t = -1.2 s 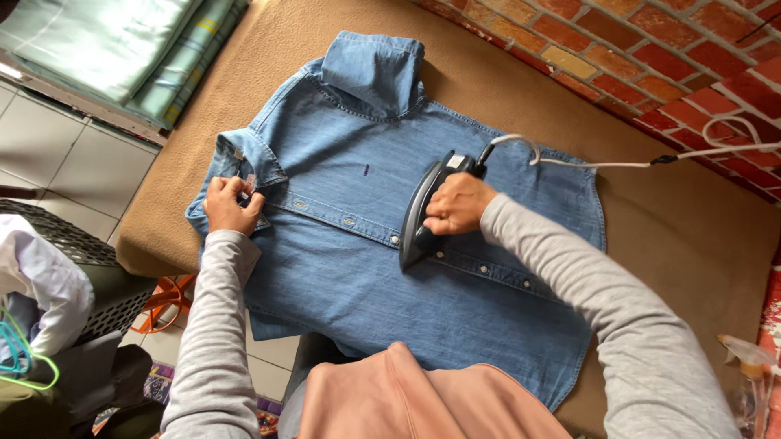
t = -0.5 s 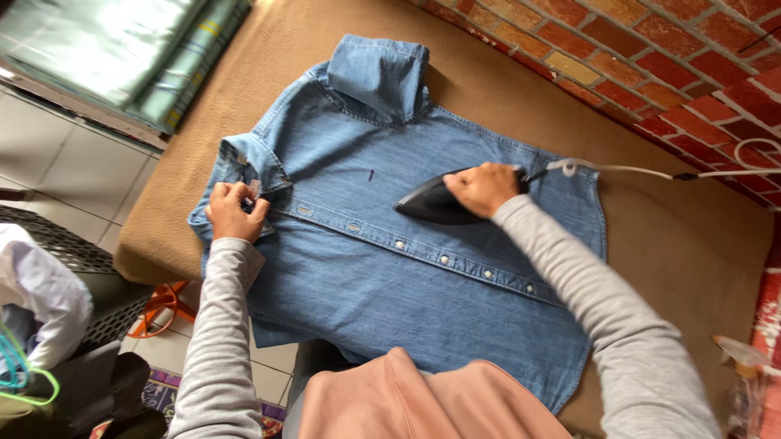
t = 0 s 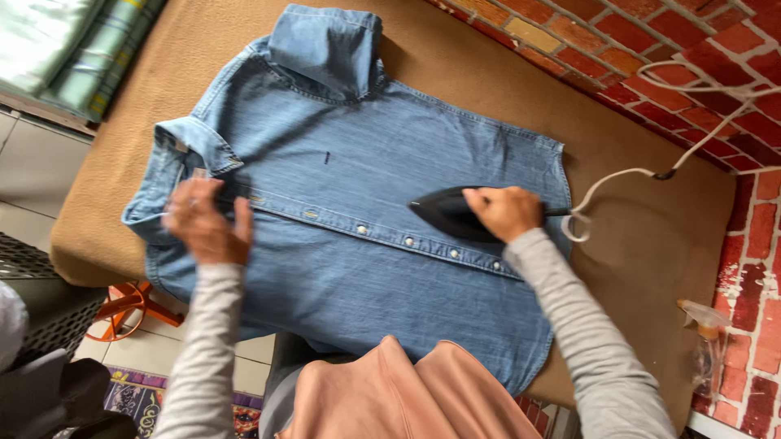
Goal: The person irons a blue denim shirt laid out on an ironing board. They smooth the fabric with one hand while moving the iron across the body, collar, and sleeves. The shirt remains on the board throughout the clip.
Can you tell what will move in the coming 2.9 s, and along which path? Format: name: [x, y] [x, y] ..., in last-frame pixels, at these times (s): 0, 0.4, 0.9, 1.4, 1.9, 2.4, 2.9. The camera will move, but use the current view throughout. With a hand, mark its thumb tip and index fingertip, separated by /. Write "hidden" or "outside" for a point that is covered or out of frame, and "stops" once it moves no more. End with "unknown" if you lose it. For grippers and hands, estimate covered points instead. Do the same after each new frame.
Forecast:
black clothes iron: [473, 215] [470, 219] [453, 220] [470, 210] [528, 221] [507, 242] [503, 238]
left hand: [243, 202]/[217, 184] [382, 268]/[370, 230] [384, 271]/[372, 233] [385, 273]/[373, 236] [416, 286]/[413, 244] [421, 288]/[417, 247] [421, 290]/[417, 248]
right hand: [468, 192]/[479, 195] [463, 233]/[478, 234] [449, 238]/[463, 228] [463, 219]/[480, 215] [520, 225]/[531, 225] [505, 257]/[519, 248] [503, 257]/[517, 248]

